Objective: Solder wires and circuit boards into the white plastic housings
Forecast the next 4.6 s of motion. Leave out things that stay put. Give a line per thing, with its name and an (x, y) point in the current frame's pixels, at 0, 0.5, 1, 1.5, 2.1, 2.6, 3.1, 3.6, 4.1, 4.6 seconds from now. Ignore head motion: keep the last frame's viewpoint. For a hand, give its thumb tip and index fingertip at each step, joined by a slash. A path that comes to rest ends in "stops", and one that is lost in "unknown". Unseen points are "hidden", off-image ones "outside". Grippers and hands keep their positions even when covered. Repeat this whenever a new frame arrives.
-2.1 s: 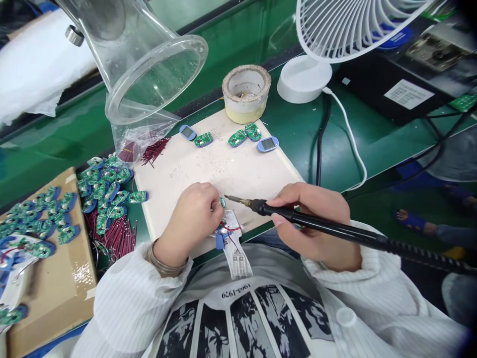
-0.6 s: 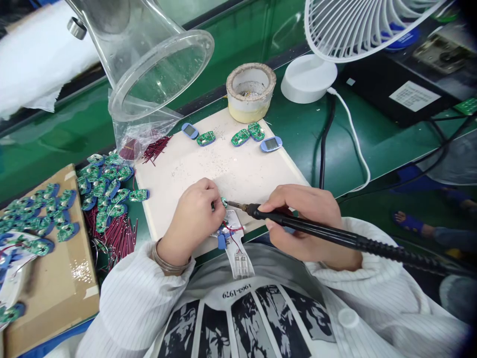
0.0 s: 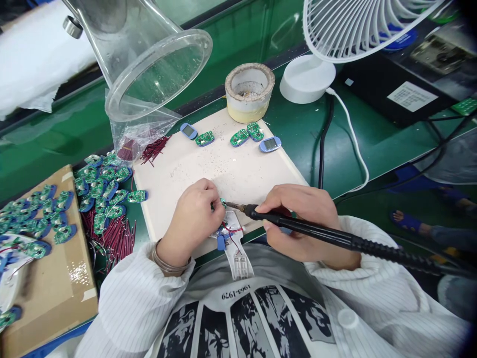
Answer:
black soldering iron: (294, 223) (304, 222) (297, 225) (293, 224) (305, 221) (307, 220) (297, 199) (249, 213) (253, 224) (206, 217)
white plastic housing with wires: (235, 244) (236, 244) (237, 243) (236, 243) (238, 242) (238, 242) (237, 245) (229, 254) (170, 268) (167, 251)
green circuit board with blue cover: (223, 203) (222, 202) (222, 202) (222, 202) (222, 201) (222, 201) (216, 204) stops
left hand: (216, 203)/(219, 210) (217, 204)/(219, 211) (218, 204)/(219, 211) (217, 204)/(218, 212) (218, 203)/(218, 212) (218, 202)/(218, 212) (203, 207)/(197, 194) (240, 309)/(246, 270) (164, 287)/(167, 287) (178, 259)/(174, 238)
right hand: (271, 219)/(263, 217) (285, 223)/(277, 217) (277, 223)/(268, 219) (275, 222)/(264, 221) (288, 218)/(279, 216) (288, 219)/(280, 215) (281, 208)/(269, 198) (238, 215)/(224, 213) (244, 227)/(230, 223) (198, 231)/(185, 218)

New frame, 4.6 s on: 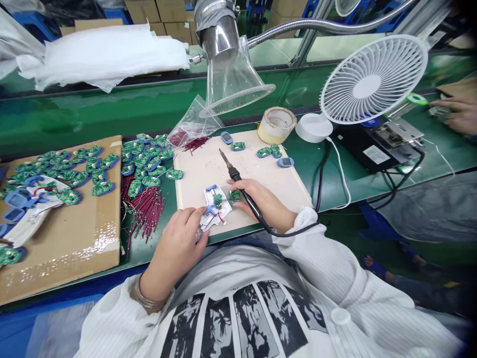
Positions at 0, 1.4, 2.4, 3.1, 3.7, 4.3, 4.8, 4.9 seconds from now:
black soldering iron: (244, 193) (235, 193) (248, 196) (250, 193) (255, 193) (243, 204) (241, 206) (240, 208)
white plastic housing with wires: (212, 211) (203, 192) (207, 191) stops
green circuit board with blue cover: (236, 196) (228, 198) (230, 198) (232, 194) (234, 199) (224, 207) stops
left hand: (205, 229)/(207, 210) (212, 209)/(215, 209) (218, 206)/(220, 208) (218, 218)/(223, 217) (217, 210)/(221, 206) (216, 208)/(219, 210) (221, 210)/(223, 211) (221, 209)/(224, 210)
right hand: (234, 204)/(230, 190) (227, 200)/(223, 194) (234, 203)/(234, 200) (240, 195)/(237, 193) (239, 198)/(241, 193) (234, 207)/(230, 203) (233, 205)/(227, 204) (231, 207)/(226, 206)

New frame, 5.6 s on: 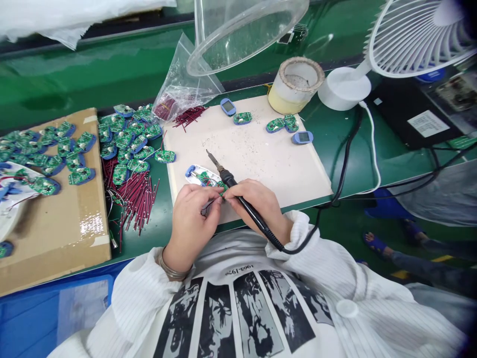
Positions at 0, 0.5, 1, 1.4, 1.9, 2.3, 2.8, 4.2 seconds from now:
black soldering iron: (241, 198) (232, 200) (240, 198) (240, 195) (243, 195) (270, 201) (287, 244) (283, 223)
right hand: (230, 198)/(224, 201) (224, 200)/(215, 198) (230, 198)/(225, 200) (227, 196)/(225, 197) (230, 201)/(228, 193) (258, 206)/(257, 192) (269, 235)/(273, 232) (269, 221)/(262, 210)

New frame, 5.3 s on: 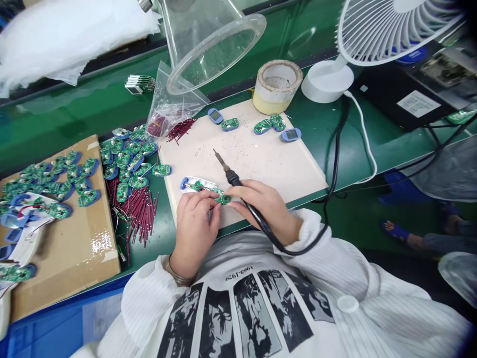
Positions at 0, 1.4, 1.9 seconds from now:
black soldering iron: (246, 200) (270, 253) (274, 256)
right hand: (233, 203)/(224, 197) (254, 239)/(255, 238) (257, 241)/(255, 240)

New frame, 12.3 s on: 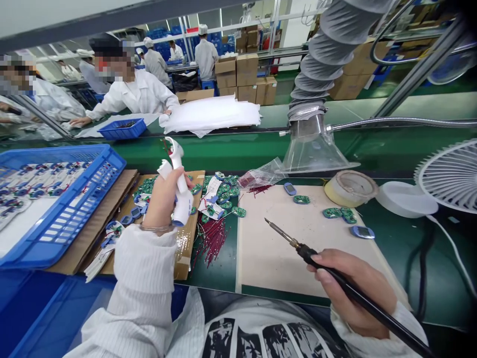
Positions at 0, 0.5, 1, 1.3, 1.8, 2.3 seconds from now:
black soldering iron: (329, 272) (346, 275) (367, 262) (357, 274) (304, 250) (305, 262)
white plastic housing with wires: (181, 194) (181, 182) (270, 255) (272, 256) (283, 266) (279, 266)
white plastic housing with wires: (168, 174) (194, 186) (200, 183) stops
left hand: (185, 168)/(190, 178) (193, 182)/(182, 186) (276, 273)/(299, 275) (253, 242)/(256, 233) (269, 245)/(276, 241) (268, 241)/(269, 243)
right hand: (322, 267)/(314, 259) (340, 273)/(331, 263) (354, 260)/(345, 247) (340, 269)/(331, 267) (294, 248)/(284, 241) (293, 256)/(283, 252)

